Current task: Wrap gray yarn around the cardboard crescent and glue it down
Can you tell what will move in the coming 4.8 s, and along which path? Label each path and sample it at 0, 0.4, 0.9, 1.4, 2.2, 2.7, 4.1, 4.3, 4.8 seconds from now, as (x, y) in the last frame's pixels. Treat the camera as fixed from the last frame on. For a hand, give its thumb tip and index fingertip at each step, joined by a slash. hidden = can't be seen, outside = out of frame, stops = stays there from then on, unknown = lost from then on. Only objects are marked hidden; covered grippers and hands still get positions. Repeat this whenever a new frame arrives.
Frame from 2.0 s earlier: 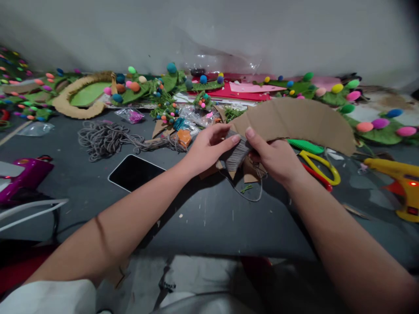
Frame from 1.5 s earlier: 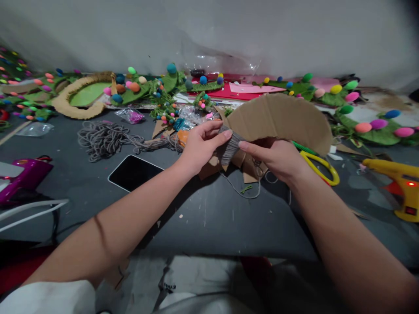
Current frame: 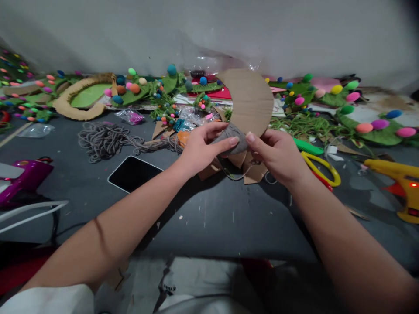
cardboard crescent: (252, 105) (239, 98) (233, 99) (282, 106) (282, 115) (259, 114) (218, 93) (241, 104) (259, 103)
gray yarn strand: (237, 142) (236, 138) (235, 139) (238, 141) (233, 146) (232, 137) hidden (239, 137) (231, 136)
left hand: (239, 142)/(232, 128) (232, 138)/(222, 124) (230, 136)/(220, 124) (234, 146)/(242, 132) (232, 139)/(228, 130) (228, 135)/(222, 119) (206, 120)/(196, 106) (219, 129)/(209, 113) (225, 132)/(216, 117)
right hand: (245, 135)/(248, 148) (243, 137)/(245, 146) (242, 141)/(240, 146) (246, 129)/(249, 156) (240, 138)/(250, 159) (241, 139)/(240, 145) unknown

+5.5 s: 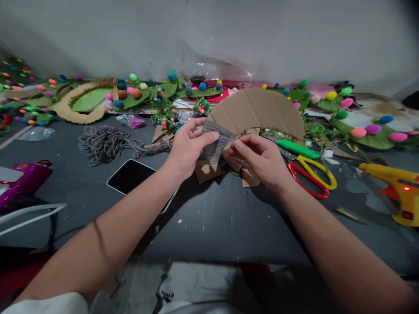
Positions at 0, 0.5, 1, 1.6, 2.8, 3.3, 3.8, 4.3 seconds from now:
cardboard crescent: (252, 109) (251, 111) (248, 126) (265, 121) (238, 108) (253, 90) (274, 92) (273, 122)
gray yarn strand: (229, 141) (232, 141) (231, 144) (241, 137) (233, 141) (232, 141) (241, 154) (230, 157)
left hand: (221, 135)/(214, 123) (220, 136)/(212, 124) (220, 145)/(224, 129) (239, 155)/(243, 131) (231, 150)/(222, 133) (224, 149)/(223, 129) (236, 160)/(242, 137) (228, 154)/(229, 127)
right hand: (234, 144)/(233, 149) (237, 141)/(234, 146) (234, 146)/(236, 156) (246, 137)/(250, 153) (240, 143)/(241, 152) (236, 141)/(234, 157) (244, 138)/(251, 161) (235, 150)/(243, 164)

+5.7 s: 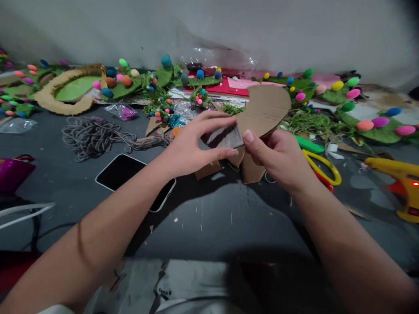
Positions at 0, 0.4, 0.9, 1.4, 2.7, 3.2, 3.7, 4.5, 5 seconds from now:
cardboard crescent: (263, 110) (248, 106) (239, 103) (234, 105) (295, 125) (276, 115) (256, 111) (268, 124) (261, 104)
left hand: (236, 156)/(241, 127) (234, 156)/(233, 130) (232, 147)/(228, 124) (230, 146)/(226, 129) (231, 138)/(232, 127) (228, 135)/(225, 131) (221, 131)/(218, 124) (230, 152)/(249, 131) (237, 158)/(232, 125)
right hand: (242, 136)/(249, 152) (237, 144)/(240, 150) (238, 143)/(239, 150) (237, 145)/(234, 148) (241, 138)/(237, 150) (238, 143)/(236, 144) (241, 136)/(235, 139) (252, 120)/(253, 139) (247, 131)/(253, 149)

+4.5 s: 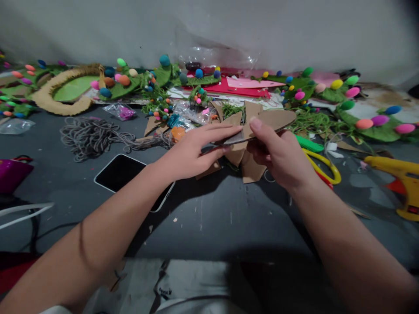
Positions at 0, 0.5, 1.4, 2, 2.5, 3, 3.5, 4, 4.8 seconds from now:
cardboard crescent: (267, 123) (260, 103) (235, 83) (268, 62) (291, 118) (286, 120) (279, 105) (255, 111) (240, 116)
gray yarn strand: (239, 137) (234, 138) (229, 134) (229, 135) (229, 139) (228, 138) (227, 135) (228, 130) (230, 137)
left hand: (230, 152)/(248, 130) (236, 158)/(231, 124) (230, 136)/(225, 132) (227, 142)/(232, 135) (234, 155)/(233, 125) (230, 154)/(232, 119) (232, 149)/(228, 122) (226, 137)/(226, 127) (214, 131)/(212, 128)
right hand: (251, 119)/(252, 139) (246, 130)/(253, 148) (236, 139)/(241, 146) (234, 140)/(232, 147) (236, 137)/(248, 157) (234, 140)/(239, 145) (233, 136)/(240, 147) (236, 137)/(236, 146) (244, 143)/(242, 144)

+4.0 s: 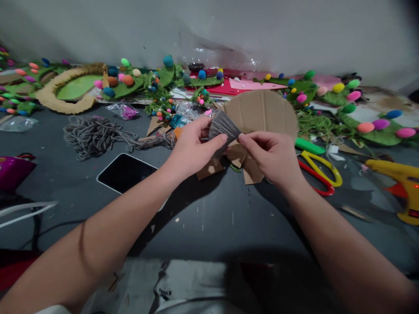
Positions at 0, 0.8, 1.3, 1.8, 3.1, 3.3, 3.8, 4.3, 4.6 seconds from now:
cardboard crescent: (259, 113) (244, 118) (240, 116) (253, 143) (272, 95) (271, 98) (290, 105) (288, 115) (270, 120)
gray yarn strand: (232, 132) (234, 138) (230, 139) (254, 140) (231, 138) (232, 138) (231, 139) (231, 139) (227, 141)
left hand: (230, 138)/(230, 129) (218, 132)/(216, 129) (214, 130)/(211, 126) (221, 143)/(226, 135) (224, 128)/(225, 132) (222, 134)/(226, 126) (224, 134)/(226, 136) (222, 131)/(224, 128) (221, 130)/(224, 123)
right hand: (239, 138)/(239, 148) (247, 145)/(245, 146) (239, 151)/(235, 155) (276, 134)/(276, 131) (237, 145)/(233, 144) (241, 147)/(235, 147) (238, 147)/(234, 148) (238, 142)/(235, 147) (233, 149)/(229, 148)

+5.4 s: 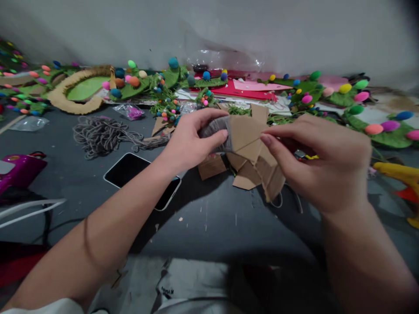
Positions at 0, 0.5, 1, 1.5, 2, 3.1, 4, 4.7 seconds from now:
cardboard crescent: (252, 141) (288, 213) (282, 218) (283, 218) (289, 142) (248, 129) (267, 189) (270, 198)
gray yarn strand: (249, 144) (251, 170) (251, 171) (252, 171) hidden (228, 145) (238, 159) (238, 161)
left hand: (229, 135)/(232, 117) (248, 174)/(257, 154) (248, 193)/(263, 170) (253, 189)/(258, 168) (240, 134)/(232, 128) (229, 130)/(219, 128) (244, 179)/(243, 153) (249, 177)/(251, 164)
right hand: (265, 142)/(261, 142) (260, 158)/(262, 156) (257, 164)/(261, 163) (254, 161)/(258, 162) unknown

